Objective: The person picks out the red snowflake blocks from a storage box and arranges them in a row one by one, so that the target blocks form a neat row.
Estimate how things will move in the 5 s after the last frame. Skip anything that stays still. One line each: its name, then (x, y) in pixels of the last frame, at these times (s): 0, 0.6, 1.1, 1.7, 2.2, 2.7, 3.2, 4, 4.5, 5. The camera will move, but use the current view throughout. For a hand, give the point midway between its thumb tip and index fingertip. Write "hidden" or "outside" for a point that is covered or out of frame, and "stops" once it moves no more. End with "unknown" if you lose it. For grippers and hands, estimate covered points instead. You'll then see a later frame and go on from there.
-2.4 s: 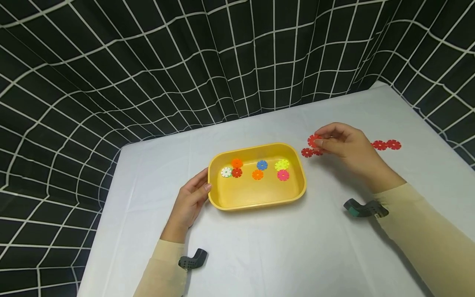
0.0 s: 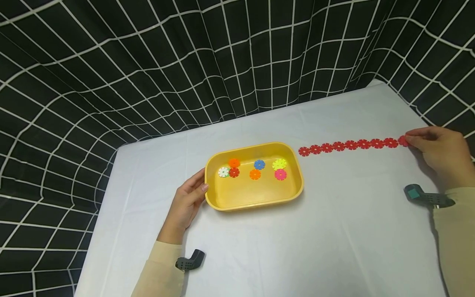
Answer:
right hand: (419, 135) (419, 132) (417, 127) (413, 118) (392, 116) (365, 122) (335, 133) (286, 147) (258, 148) (234, 143)

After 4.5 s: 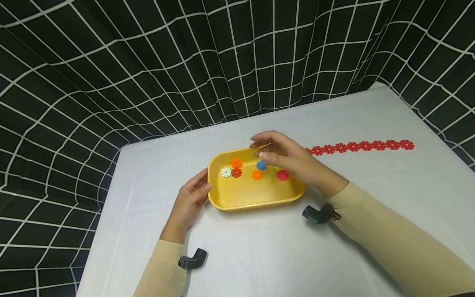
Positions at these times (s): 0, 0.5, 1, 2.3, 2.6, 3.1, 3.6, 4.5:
red snowflake block: (237, 172) (237, 172) (237, 172) (240, 178) (240, 176) (237, 174) (235, 170) (249, 163)
right hand: (261, 148) (238, 143) (231, 155) (241, 178) (240, 178) (240, 174) (239, 168) (255, 161)

